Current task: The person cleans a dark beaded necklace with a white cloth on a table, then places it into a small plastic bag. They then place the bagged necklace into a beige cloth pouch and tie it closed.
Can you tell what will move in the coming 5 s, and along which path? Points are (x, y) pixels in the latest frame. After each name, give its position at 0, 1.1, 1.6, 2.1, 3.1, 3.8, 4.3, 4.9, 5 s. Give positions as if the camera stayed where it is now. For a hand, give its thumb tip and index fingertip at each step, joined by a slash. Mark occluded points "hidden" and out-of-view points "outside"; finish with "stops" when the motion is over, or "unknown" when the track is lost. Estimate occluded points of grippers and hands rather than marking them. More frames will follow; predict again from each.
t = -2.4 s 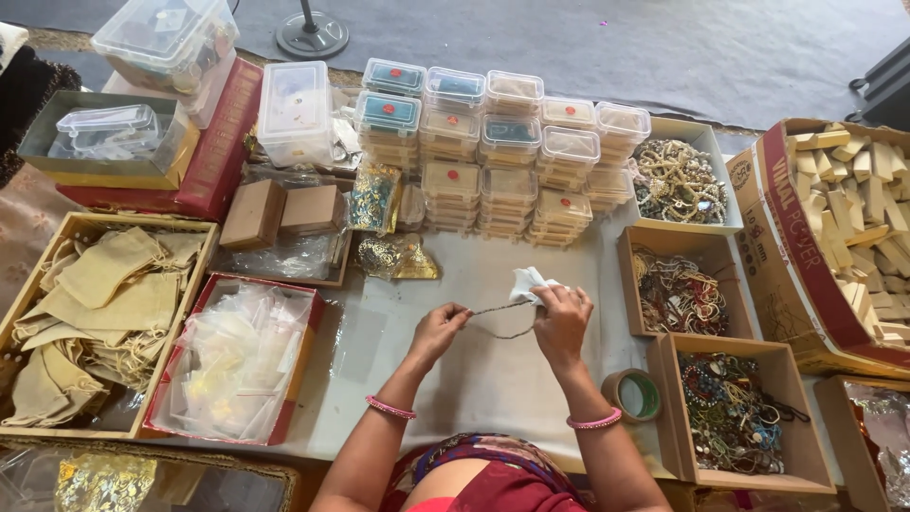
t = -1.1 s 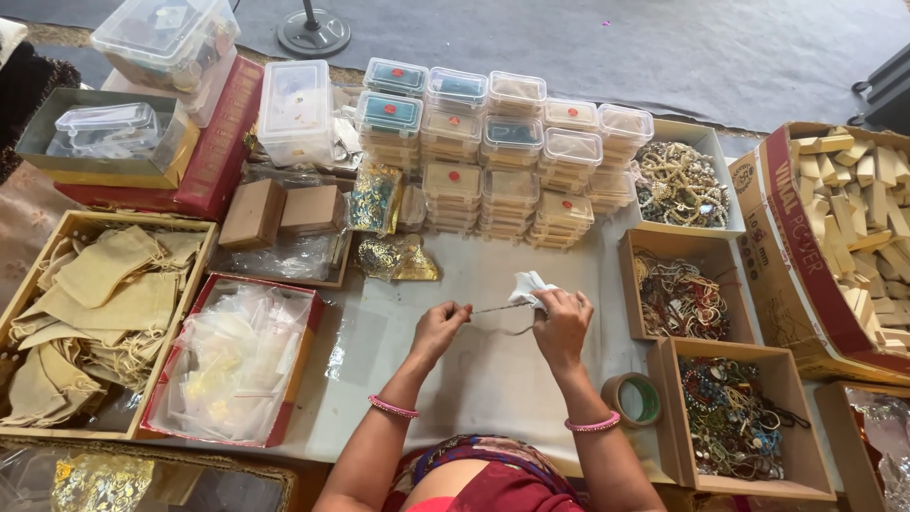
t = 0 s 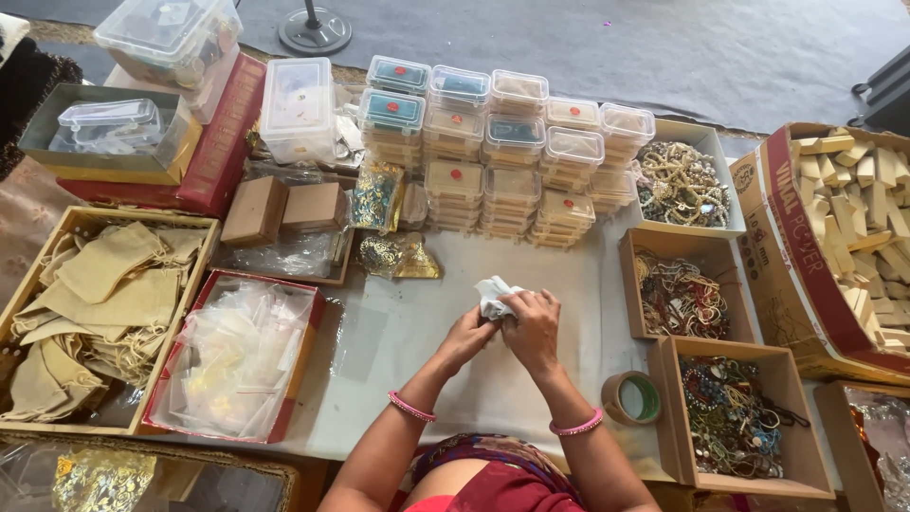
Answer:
dark beaded necklace: (491, 321) (496, 304) (489, 318) (486, 323) (446, 338) (489, 321) (507, 308) (476, 319) (508, 311)
white cloth: (495, 296) (475, 306) (532, 284) (533, 299) (496, 354) (499, 332) (455, 304) (519, 288) (466, 299)
left hand: (498, 319)/(502, 312) (447, 327)/(444, 324) (446, 320)/(447, 322) (445, 323)/(445, 323) (498, 322)/(501, 316) (439, 321)/(432, 317) stops
right hand: (505, 315)/(499, 301) (464, 340)/(465, 307) (534, 307)/(529, 290) (538, 327)/(521, 300) (497, 378)/(478, 377) (506, 352)/(488, 340) (464, 327)/(449, 306) (516, 306)/(516, 301) (458, 330)/(461, 305)

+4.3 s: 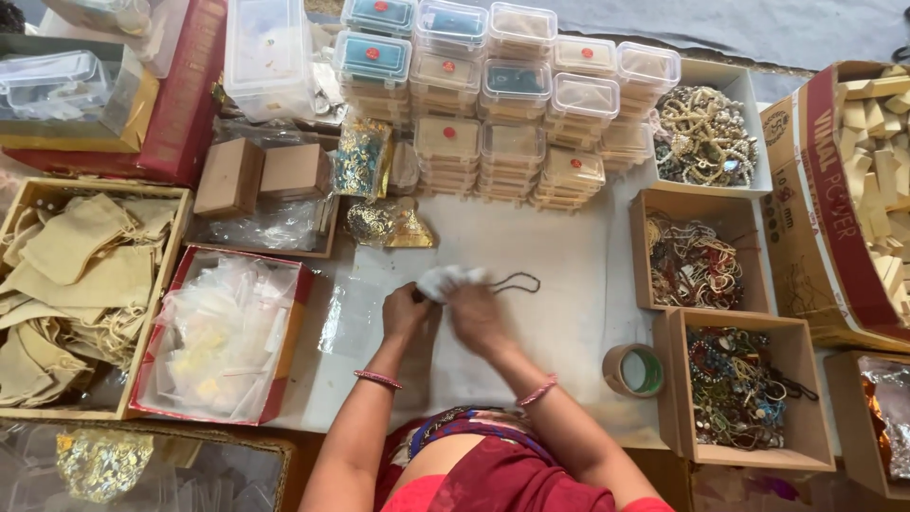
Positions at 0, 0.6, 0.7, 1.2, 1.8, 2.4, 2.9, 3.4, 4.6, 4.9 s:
dark beaded necklace: (505, 284) (471, 295) (506, 287) (484, 295) (479, 289) (457, 293) (503, 285) (475, 293) (461, 296) (466, 298)
white cloth: (449, 282) (518, 261) (462, 275) (548, 264) (540, 268) (501, 281) (456, 294) (523, 263) (519, 289) (491, 275)
right hand: (459, 305)/(443, 284) (514, 279)/(515, 274) (453, 308)/(456, 281) (540, 282)/(536, 261) (534, 294)/(537, 268) (492, 304)/(487, 279) (452, 314)/(443, 294) (523, 279)/(523, 262) (519, 313)/(509, 291) (500, 296)/(490, 275)

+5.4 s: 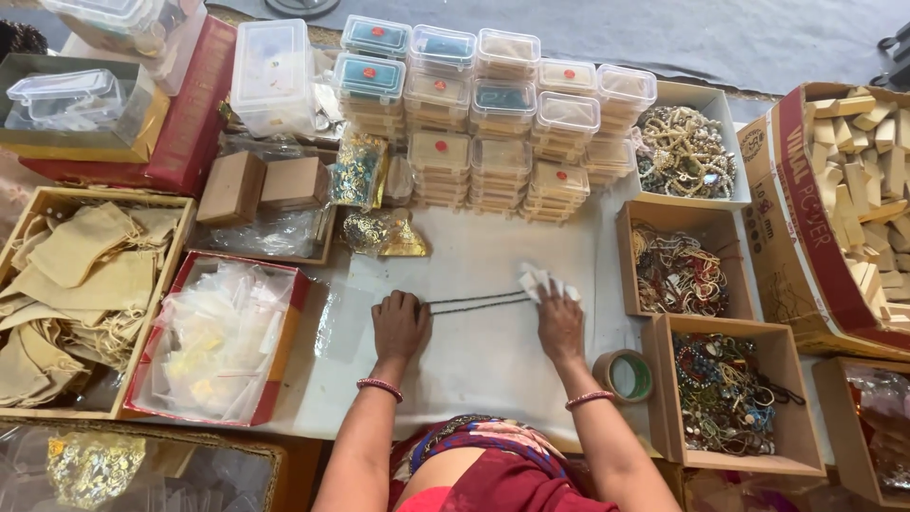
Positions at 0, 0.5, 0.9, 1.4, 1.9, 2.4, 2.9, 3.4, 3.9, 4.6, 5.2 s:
dark beaded necklace: (479, 302) (457, 304) (456, 306) (477, 302) (457, 307) (496, 299) (479, 304) (473, 304) (458, 307) stops
white cloth: (545, 283) (488, 290) (496, 278) (538, 282) (493, 292) (439, 295) (537, 281) (533, 289) (500, 290) (513, 289) (505, 289)
right hand: (538, 306)/(538, 284) (464, 333)/(471, 294) (498, 303)/(494, 287) (537, 312)/(531, 288) (479, 327)/(476, 300) (452, 324)/(435, 305) (532, 302)/(528, 282) (527, 314)/(520, 290) (513, 321)/(495, 295) stops

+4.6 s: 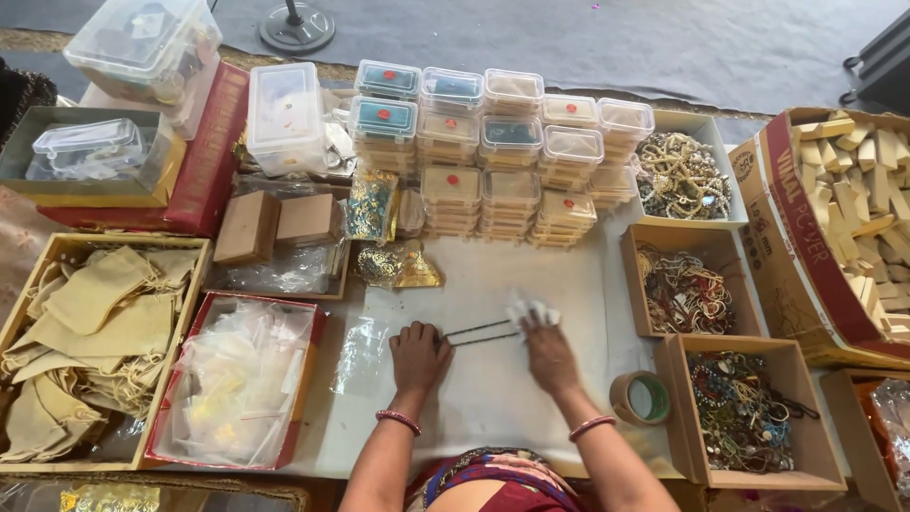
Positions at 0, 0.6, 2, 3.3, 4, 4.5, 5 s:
white cloth: (532, 314) (523, 314) (580, 312) stops
left hand: (446, 340)/(435, 337) (443, 343)/(434, 338) (478, 323)/(475, 330) (480, 321)/(487, 323) (479, 333)/(492, 318) (490, 348)/(487, 347) (493, 346)/(488, 339)
right hand: (529, 340)/(520, 318) (531, 341)/(514, 319) (500, 321)/(508, 315) (497, 328)/(503, 327) (488, 350)/(493, 342) (500, 345)/(492, 325) (499, 345)/(500, 338)

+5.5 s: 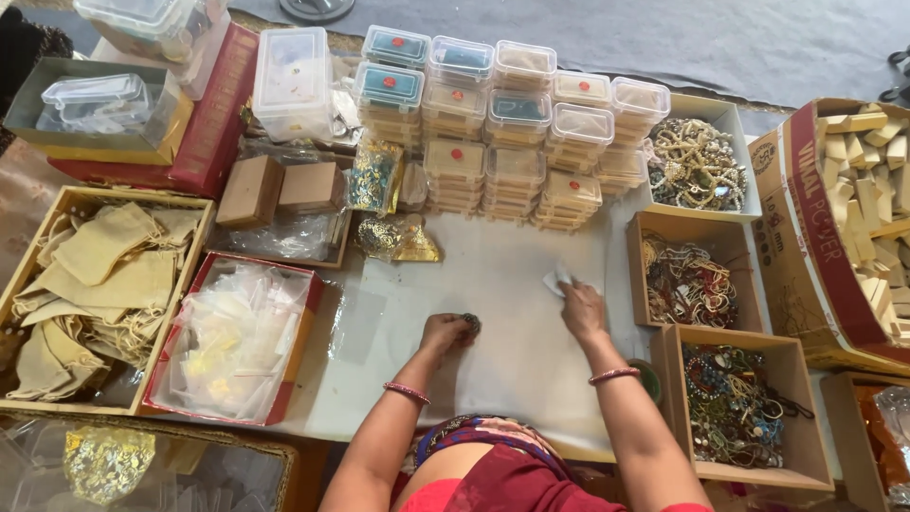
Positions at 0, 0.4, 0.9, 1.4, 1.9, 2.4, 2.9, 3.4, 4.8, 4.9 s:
dark beaded necklace: (469, 324) (458, 338) (465, 327) (467, 326) (489, 330) (493, 321) (494, 328) (494, 330) (481, 335) (481, 337)
white cloth: (560, 282) (463, 321) (474, 295) (500, 300) (529, 284) stops
left hand: (467, 321)/(470, 323) (462, 326)/(466, 325) (466, 326)/(469, 325) (464, 328)/(470, 323) (478, 329)/(483, 318) (450, 323)/(437, 306) (233, 301)/(234, 292) (245, 278)/(252, 275) (465, 312)/(463, 300) (466, 317)/(466, 304)
right hand: (558, 300)/(553, 278) (472, 348)/(461, 319) (490, 322)/(482, 302) (507, 323)/(488, 305) (516, 309)/(493, 310) (512, 303)/(491, 307) (510, 308)/(488, 316) (508, 312)/(487, 317) (490, 314)/(475, 318) (489, 317)/(477, 321)

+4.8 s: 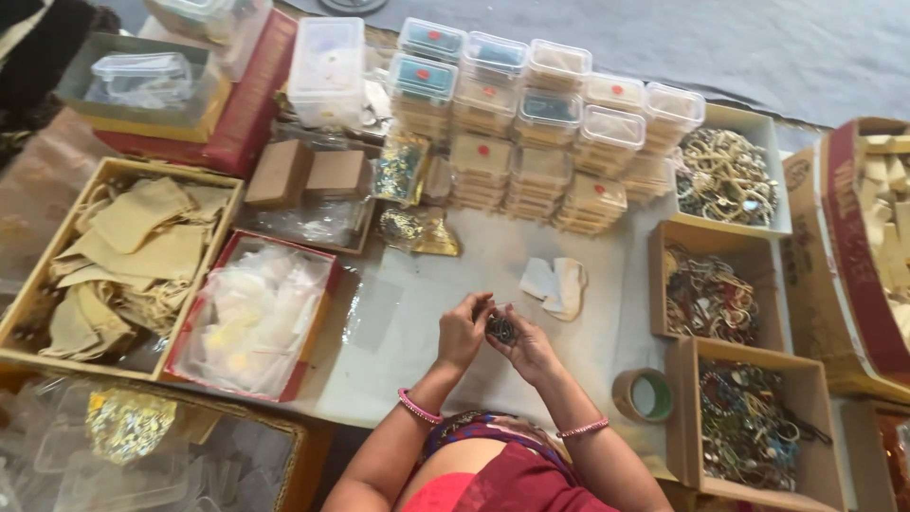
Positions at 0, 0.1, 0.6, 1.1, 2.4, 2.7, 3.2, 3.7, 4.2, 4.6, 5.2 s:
dark beaded necklace: (502, 329) (503, 330) (503, 337) hidden (482, 311) (491, 308) (500, 307) (503, 306) (481, 310) (481, 315) hidden
small clear plastic bag: (488, 309) (490, 312) (494, 312) (509, 331) (489, 314) (495, 310) (503, 307) (507, 306) (498, 307) (499, 301) (502, 316)
left hand: (489, 304)/(487, 292) (489, 310)/(490, 297) (495, 321)/(492, 299) (503, 381)/(517, 310) (511, 330)/(500, 297) (516, 326)/(502, 290) (518, 326)/(512, 296) (524, 330)/(524, 291) (471, 314)/(462, 294) (476, 315)/(478, 308) (487, 309)/(483, 310)
right hand: (512, 309)/(498, 312) (512, 312)/(499, 315) (505, 320)/(497, 320) (506, 329)/(502, 332) (528, 305)/(525, 294) (528, 315)/(520, 300) (535, 321)/(532, 306) (546, 312)/(549, 296) (538, 312)/(544, 296) (489, 329)/(497, 319) (508, 326)/(515, 310)

